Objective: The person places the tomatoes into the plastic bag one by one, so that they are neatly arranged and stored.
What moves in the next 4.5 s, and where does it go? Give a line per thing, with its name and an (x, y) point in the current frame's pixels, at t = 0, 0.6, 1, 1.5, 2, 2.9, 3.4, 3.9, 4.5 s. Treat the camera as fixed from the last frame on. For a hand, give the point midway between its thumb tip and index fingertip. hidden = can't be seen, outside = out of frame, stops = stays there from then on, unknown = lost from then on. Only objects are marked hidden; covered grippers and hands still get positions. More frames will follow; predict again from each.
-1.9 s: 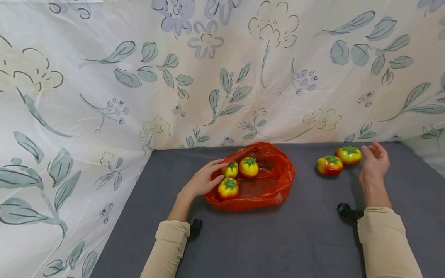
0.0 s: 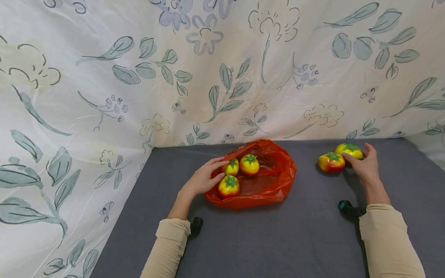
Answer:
yellow-red tomato with green top: (349, 153) (352, 151) (355, 140) (341, 135) (334, 132) (320, 132) (312, 134) (302, 137) (285, 144)
right hand: (360, 148) (362, 146) (363, 137) (351, 132) (341, 127) (329, 126) (320, 127) (309, 132) (290, 141)

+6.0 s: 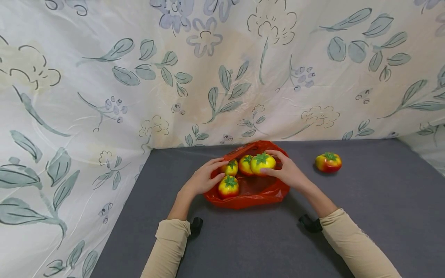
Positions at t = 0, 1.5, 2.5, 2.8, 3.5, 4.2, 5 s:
yellow-red tomato with green top: (263, 164) (252, 179) (251, 184) (252, 184) (253, 183) stops
right hand: (265, 161) (254, 176) (254, 182) (255, 182) (257, 180) (258, 177) (265, 162)

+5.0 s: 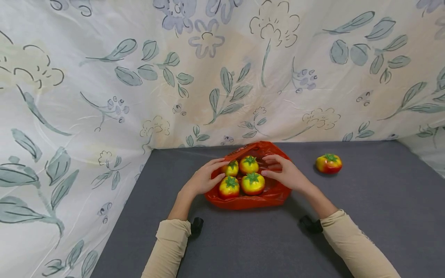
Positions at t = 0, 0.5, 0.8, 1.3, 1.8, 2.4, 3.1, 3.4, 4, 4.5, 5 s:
right hand: (265, 166) (282, 149) (289, 144) (302, 136) (314, 131) (325, 128) (337, 132) (339, 134) (339, 138) (343, 139) (346, 140)

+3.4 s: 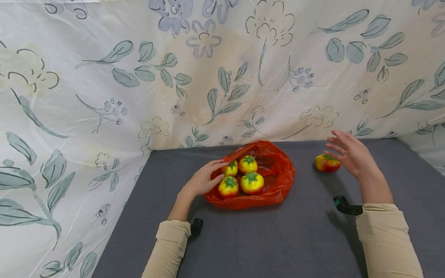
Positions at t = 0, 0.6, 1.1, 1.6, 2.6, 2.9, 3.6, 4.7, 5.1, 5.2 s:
right hand: (336, 131) (337, 135) (341, 137) (344, 137) (350, 143) (349, 145) (341, 148) (330, 153) stops

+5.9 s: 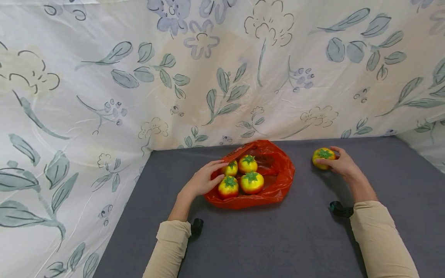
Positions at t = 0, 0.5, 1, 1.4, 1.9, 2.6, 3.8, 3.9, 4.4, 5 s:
yellow-red tomato with green top: (324, 158) (323, 158) (325, 154) (326, 149) (320, 141) (313, 141) (295, 143) (293, 144) (285, 150) (278, 155)
right hand: (328, 153) (326, 154) (328, 149) (330, 143) (325, 136) (316, 135) (298, 138) (296, 139) (287, 145) (279, 151)

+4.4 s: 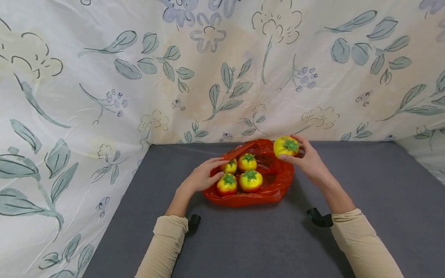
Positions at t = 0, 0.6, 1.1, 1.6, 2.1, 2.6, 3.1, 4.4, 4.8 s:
yellow-red tomato with green top: (286, 148) (279, 152) (273, 157) (270, 160) (267, 163) (267, 165) (267, 167) (268, 172) (269, 172)
right hand: (289, 143) (281, 149) (274, 153) (271, 157) (267, 161) (267, 162) (267, 163) stops

